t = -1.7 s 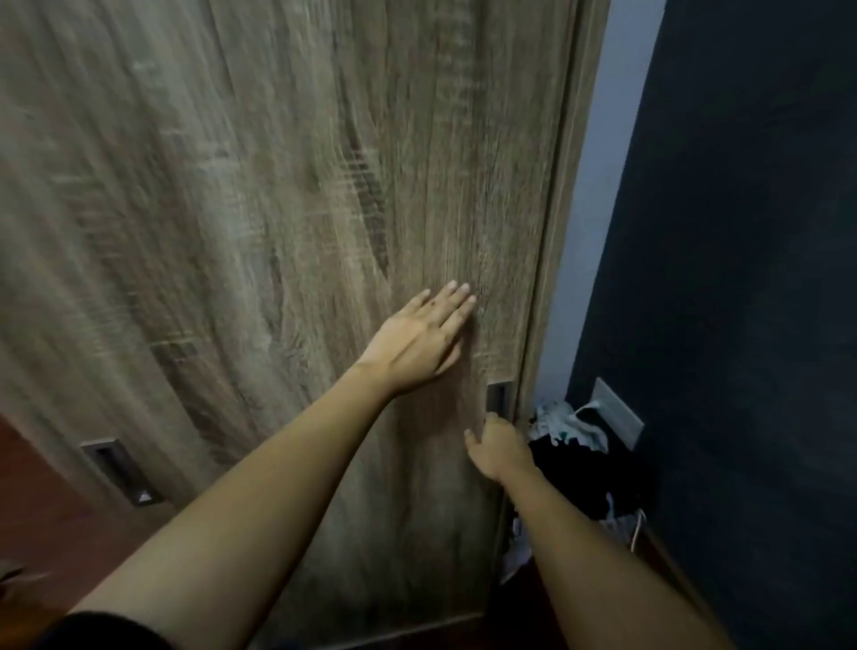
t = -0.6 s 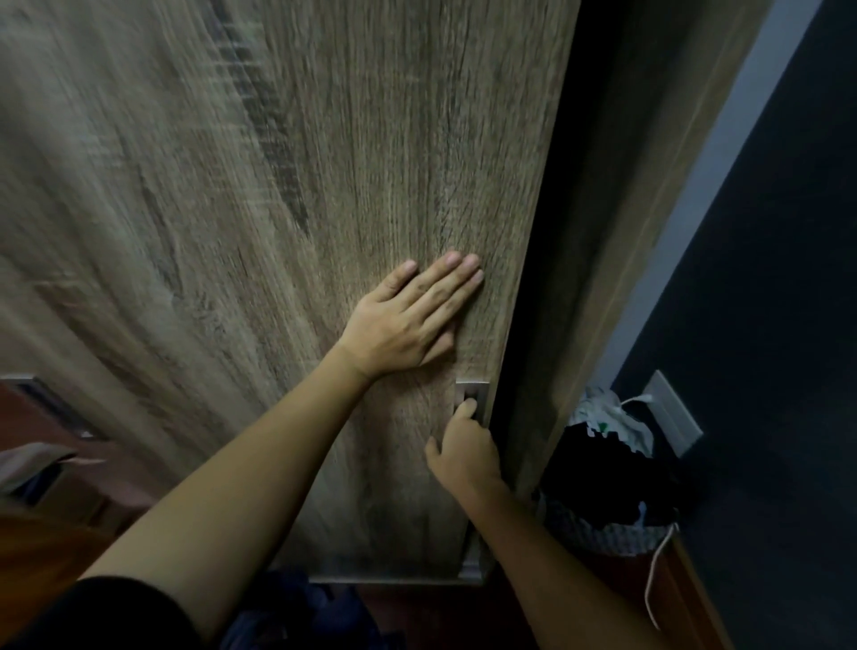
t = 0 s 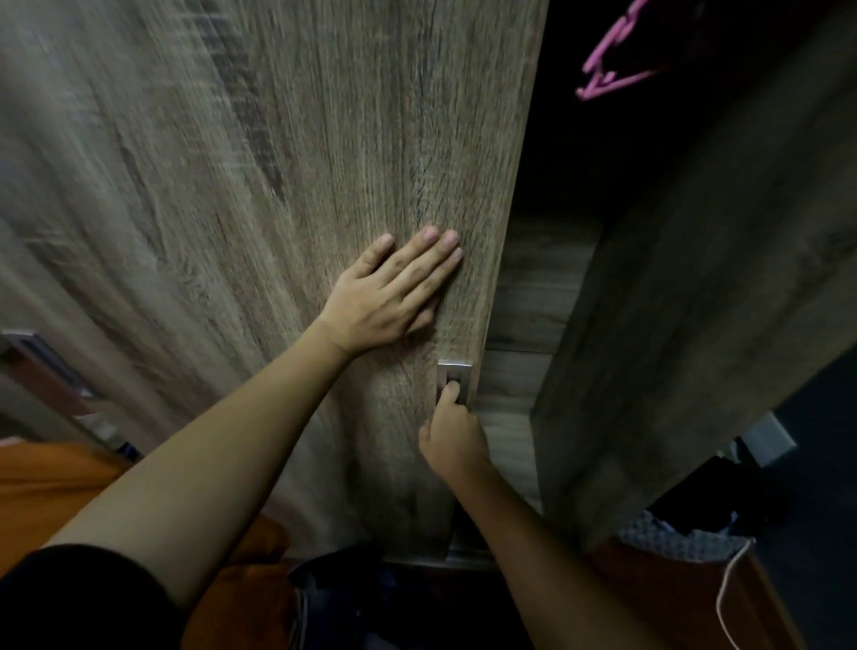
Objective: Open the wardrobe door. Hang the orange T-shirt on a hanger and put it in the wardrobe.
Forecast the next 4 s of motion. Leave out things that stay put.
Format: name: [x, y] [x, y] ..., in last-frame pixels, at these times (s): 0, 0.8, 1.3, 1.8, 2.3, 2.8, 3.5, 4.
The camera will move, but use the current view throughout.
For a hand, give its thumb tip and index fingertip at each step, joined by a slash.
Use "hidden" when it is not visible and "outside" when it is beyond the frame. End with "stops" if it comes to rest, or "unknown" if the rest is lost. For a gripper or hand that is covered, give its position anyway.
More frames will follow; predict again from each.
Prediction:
wooden sliding wardrobe door: [228, 228] [19, 215] outside outside outside stops
orange T-shirt: [214, 590] [214, 590] [214, 590] [214, 590] outside outside outside [235, 517]
left hand: [429, 289]/[452, 242] [231, 279]/[222, 225] [191, 280]/[180, 226] [159, 336]/[126, 261] outside outside outside [275, 371]/[244, 305]
right hand: [423, 415]/[452, 372] [266, 408]/[293, 360] [224, 410]/[263, 358] [231, 443]/[249, 410] outside outside outside outside

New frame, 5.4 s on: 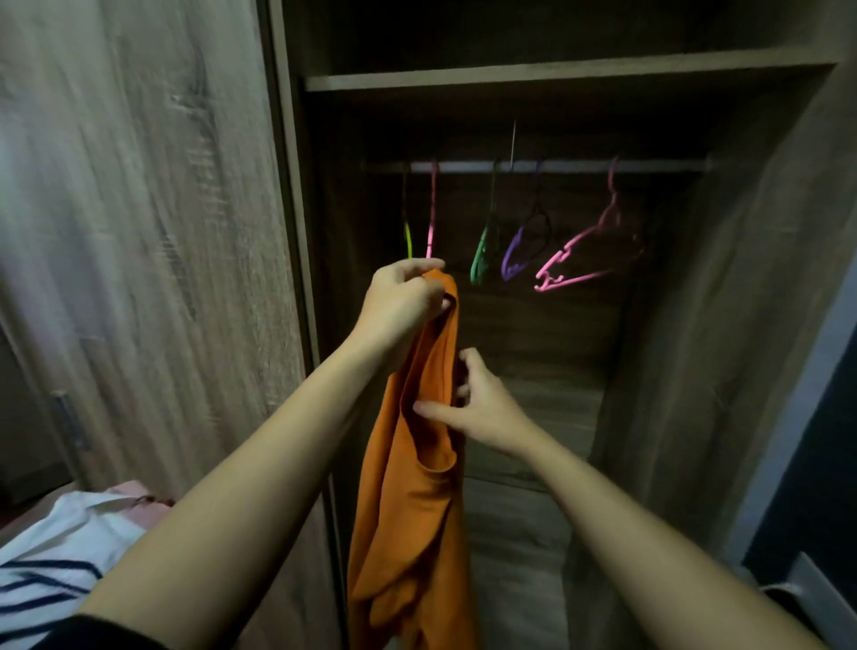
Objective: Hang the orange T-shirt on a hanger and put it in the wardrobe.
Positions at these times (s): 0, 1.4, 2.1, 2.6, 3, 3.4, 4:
orange T-shirt: [408, 496] [418, 491] [423, 475] [485, 431] [503, 407] [481, 428] [412, 479]
lime green plastic hanger: [407, 228] [407, 228] [407, 228] [407, 228] [410, 225] [398, 242] [282, 334]
left hand: [437, 291]/[442, 262] [341, 314]/[343, 333] [346, 326]/[350, 341] [399, 232]/[386, 233] [413, 219]/[412, 229] [386, 260]/[385, 261] [206, 380]/[182, 413]
right hand: [420, 397]/[437, 363] [514, 369]/[490, 366] [484, 331]/[462, 339] [480, 317]/[458, 299] [501, 304]/[476, 285] [484, 330]/[461, 305] [419, 364]/[414, 322]

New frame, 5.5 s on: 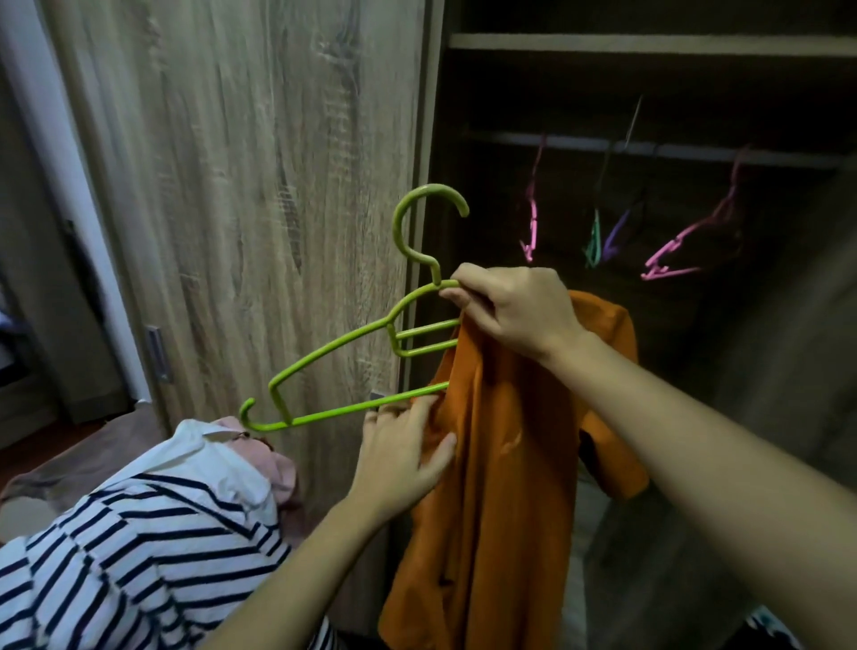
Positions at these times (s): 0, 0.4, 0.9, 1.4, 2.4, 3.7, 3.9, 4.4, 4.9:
orange T-shirt: [502, 469] [514, 461] [466, 497] [434, 493] [413, 462] [422, 446] [437, 429] [463, 354] [458, 326]
lime green plastic hanger: [431, 328] [480, 333] [464, 357] [451, 331] [439, 301] [476, 265] [489, 245] [507, 169] [498, 160]
left hand: [451, 433]/[438, 404] [378, 450]/[381, 446] [359, 385]/[359, 379] [368, 351]/[351, 361] [331, 301]/[311, 310] [436, 291]/[411, 298] [470, 306]/[457, 276] [505, 233]/[512, 204] [503, 226]/[511, 205]
right hand: [452, 284]/[450, 287] [497, 300]/[503, 304] [484, 330]/[483, 333] [474, 302]/[473, 309] [519, 299]/[515, 329] [452, 257]/[475, 246] [454, 255]/[482, 229] [483, 180]/[489, 169] [481, 185]/[477, 185]

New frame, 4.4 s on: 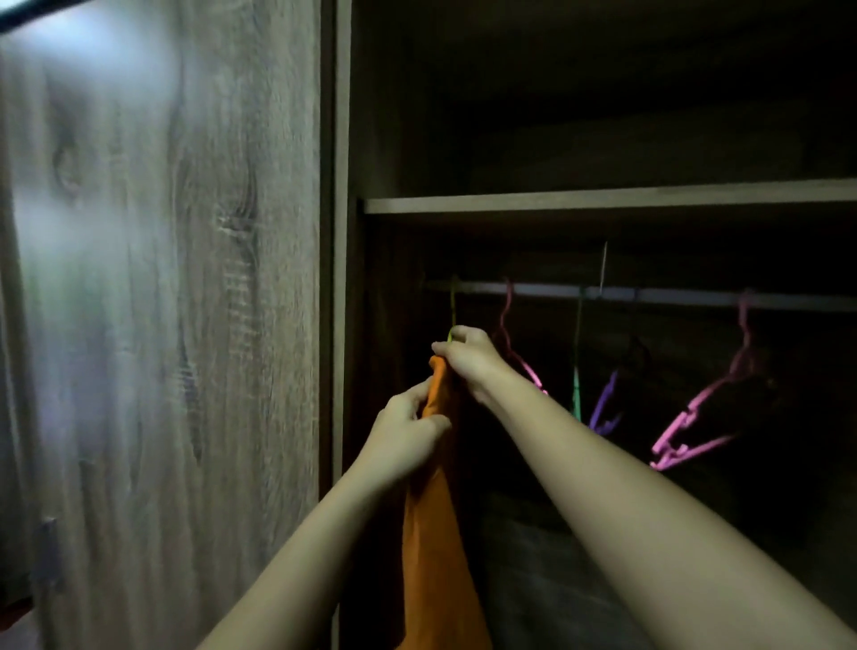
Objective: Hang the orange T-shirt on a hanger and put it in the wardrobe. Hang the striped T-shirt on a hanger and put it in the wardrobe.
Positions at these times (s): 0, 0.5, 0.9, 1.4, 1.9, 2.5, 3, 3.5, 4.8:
orange T-shirt: [435, 556] [434, 506] [430, 548] stops
left hand: [448, 423]/[459, 380] [458, 400]/[467, 372] [435, 435]/[407, 390] outside outside outside outside [112, 635]/[114, 619] [215, 575]/[236, 562]
right hand: [430, 345]/[441, 328] [437, 343]/[436, 342] [435, 345]/[435, 329] outside/[205, 638] outside outside outside [279, 566]/[249, 566] outside

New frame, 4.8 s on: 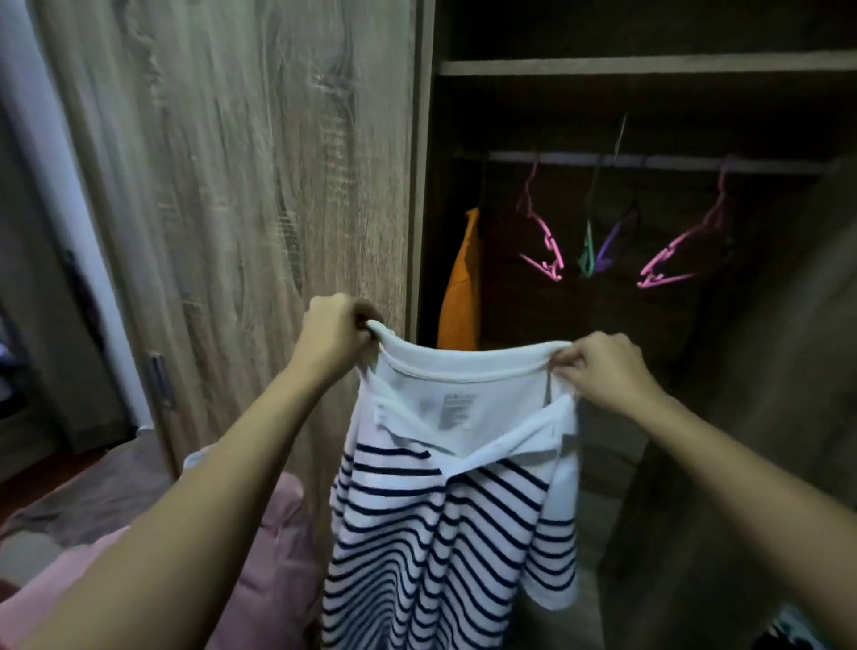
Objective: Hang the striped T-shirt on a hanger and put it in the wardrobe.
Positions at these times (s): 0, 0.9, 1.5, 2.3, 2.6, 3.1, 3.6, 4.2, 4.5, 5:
white and navy striped polo shirt: [449, 503] [543, 457] [636, 401] [617, 391] [569, 444] [538, 482] [517, 470] [590, 472] [627, 468] [621, 448]
pink plastic hanger: [540, 239] [540, 239] [540, 239] [534, 239] [485, 313] [406, 348] [467, 368] [516, 319] [563, 296] [621, 337]
left hand: [366, 329]/[375, 324] [422, 307]/[458, 312] [549, 221]/[540, 222] [538, 239]/[526, 231] [459, 333]/[454, 333] [351, 371]/[327, 407] [404, 391]/[382, 421] [509, 446]/[510, 424] [497, 468]/[516, 430] [470, 390]/[482, 360]
right hand: [557, 370]/[547, 368] [672, 348]/[616, 341] [629, 289]/[593, 270] [628, 304]/[593, 282] [590, 332]/[558, 316] [567, 356]/[548, 347] [500, 353]/[472, 334] [540, 291]/[551, 314] [591, 270]/[605, 298] [640, 311]/[665, 335]

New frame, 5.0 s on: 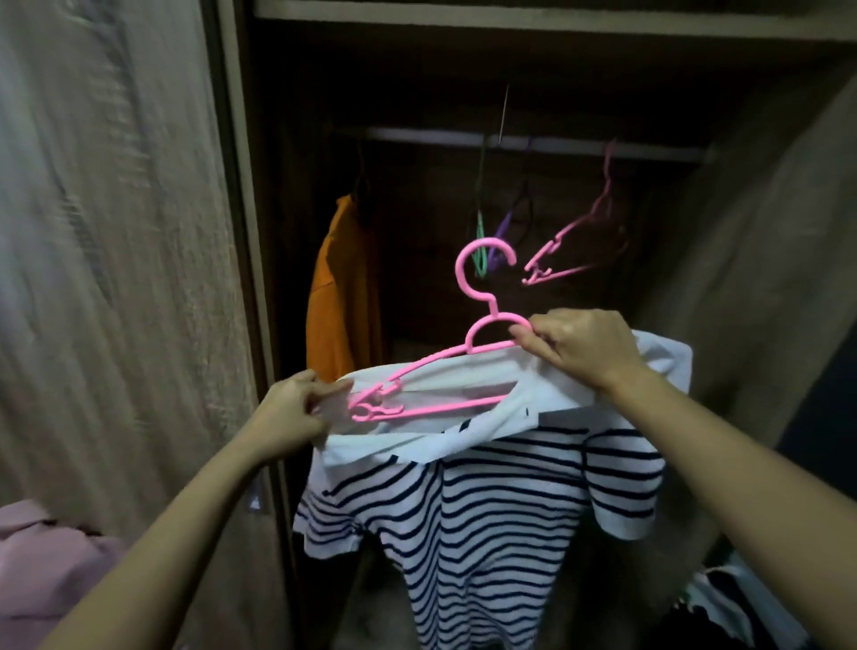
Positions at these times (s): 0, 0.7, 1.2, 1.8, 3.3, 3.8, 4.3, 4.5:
white and navy striped polo shirt: [489, 489] [444, 490] [434, 489] [430, 472] [313, 485] [375, 406] [420, 317] [411, 312]
pink plastic hanger: [498, 348] [467, 315] [439, 304] [433, 288] [343, 281] [412, 230] [409, 149] [409, 153]
left hand: [330, 421]/[351, 380] [381, 333]/[369, 314] [340, 321]/[350, 315] [320, 300]/[327, 311] [218, 329]/[165, 347] [371, 309]/[360, 288] [415, 221]/[425, 188] [420, 224]/[429, 198]
right hand: [513, 320]/[546, 344] [496, 286]/[500, 303] [541, 296]/[552, 324] [551, 298]/[539, 310] [366, 280]/[357, 281] [367, 230]/[379, 243] [393, 167]/[388, 174] [396, 176]/[392, 182]

